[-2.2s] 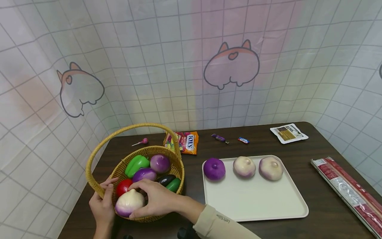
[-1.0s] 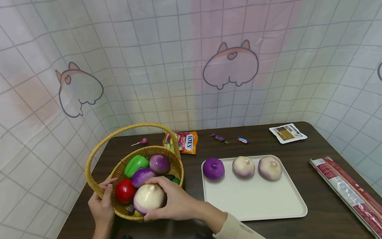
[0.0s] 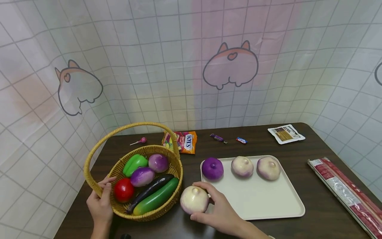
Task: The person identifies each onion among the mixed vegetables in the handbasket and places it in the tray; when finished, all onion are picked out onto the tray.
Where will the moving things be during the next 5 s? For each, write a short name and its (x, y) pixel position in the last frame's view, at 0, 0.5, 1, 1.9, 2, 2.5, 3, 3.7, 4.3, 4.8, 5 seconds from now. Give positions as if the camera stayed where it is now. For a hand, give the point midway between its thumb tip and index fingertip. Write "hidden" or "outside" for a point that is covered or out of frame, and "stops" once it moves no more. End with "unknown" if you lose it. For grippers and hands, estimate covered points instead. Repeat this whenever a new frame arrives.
white and purple onion: (195, 200) (208, 199) (214, 199) (218, 197) (219, 196) (220, 194) stops
right hand: (192, 196) (206, 196) (213, 196) (216, 194) (216, 193) (217, 192) (220, 188) (211, 172) (167, 179) (152, 171) (149, 169)

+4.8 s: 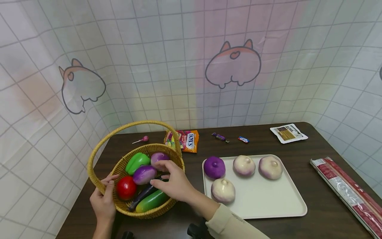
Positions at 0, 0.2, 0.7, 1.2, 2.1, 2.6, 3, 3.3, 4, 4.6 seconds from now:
dark purple onion: (145, 175) (145, 175) (145, 175) (143, 178) (142, 178) (151, 175) (175, 172) (193, 172) (220, 171) (247, 177)
right hand: (154, 170) (151, 167) (145, 167) (145, 168) (141, 174) (150, 171) (173, 169) (191, 169) (218, 169) (243, 172)

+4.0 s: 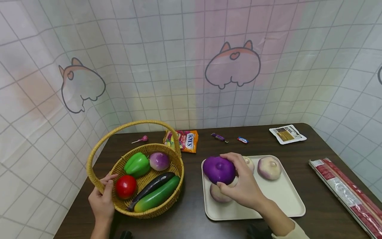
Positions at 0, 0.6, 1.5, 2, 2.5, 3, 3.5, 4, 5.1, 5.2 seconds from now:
dark purple onion: (219, 171) (246, 177) (258, 182) (255, 186) (253, 187) (252, 188) stops
right hand: (217, 169) (242, 172) (253, 177) (250, 182) (249, 183) (248, 184) (253, 179) (258, 173) (173, 173) (170, 172)

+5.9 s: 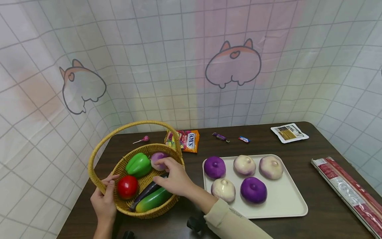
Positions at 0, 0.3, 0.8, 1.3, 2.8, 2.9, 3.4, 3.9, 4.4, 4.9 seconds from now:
white and purple onion: (159, 161) (159, 161) (158, 160) (155, 164) (161, 163) (163, 165) (179, 176) (195, 177) (224, 177) (256, 176)
right hand: (156, 168) (154, 162) (154, 156) (154, 162) (157, 160) (159, 161) (175, 171) (192, 174) (219, 174) (251, 171)

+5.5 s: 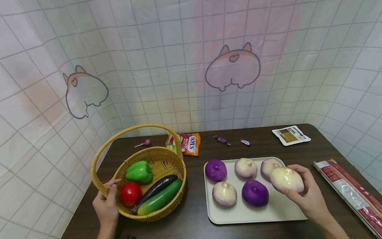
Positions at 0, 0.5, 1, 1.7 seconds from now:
white and purple onion: (286, 181) (299, 183) (297, 185) (293, 191)
right hand: (282, 175) (292, 177) (291, 179) (286, 184)

